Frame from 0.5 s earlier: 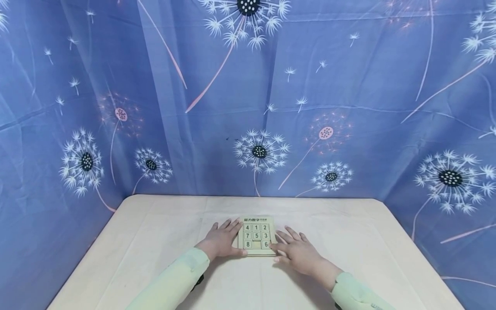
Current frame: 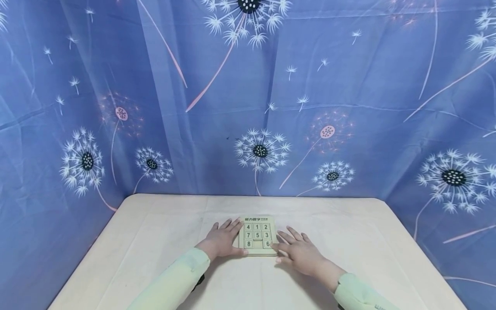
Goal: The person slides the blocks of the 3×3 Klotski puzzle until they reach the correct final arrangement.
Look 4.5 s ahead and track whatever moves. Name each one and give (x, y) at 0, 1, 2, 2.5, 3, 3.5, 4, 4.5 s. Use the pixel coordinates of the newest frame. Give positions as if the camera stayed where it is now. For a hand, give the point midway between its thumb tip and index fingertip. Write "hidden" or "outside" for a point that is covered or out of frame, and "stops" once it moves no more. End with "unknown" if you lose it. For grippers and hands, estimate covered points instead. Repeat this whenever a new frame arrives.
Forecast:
right hand: (276, 253) (264, 250) (258, 254) (261, 254) (265, 253) (267, 253) (260, 244) (254, 242)

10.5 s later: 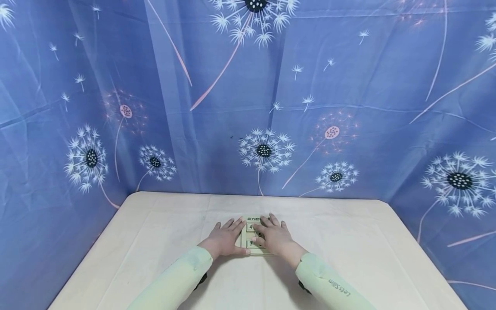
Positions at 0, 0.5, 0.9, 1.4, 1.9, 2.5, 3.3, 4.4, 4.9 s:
right hand: (255, 232) (255, 235) (256, 239) (256, 242) (256, 242) (263, 237) stops

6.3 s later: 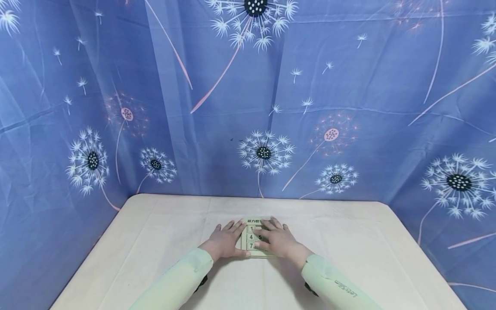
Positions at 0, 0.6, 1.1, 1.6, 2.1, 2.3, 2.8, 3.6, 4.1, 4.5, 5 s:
right hand: (256, 238) (256, 238) (263, 236) (275, 236) (273, 236) (270, 236) (268, 237) (266, 237) (265, 237) (264, 236) (268, 232)

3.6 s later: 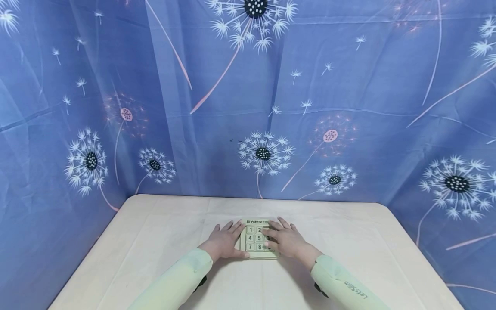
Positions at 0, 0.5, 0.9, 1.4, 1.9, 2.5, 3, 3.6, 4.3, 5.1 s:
right hand: (265, 238) (264, 238) (263, 237) (267, 233) (271, 238) (273, 244) stops

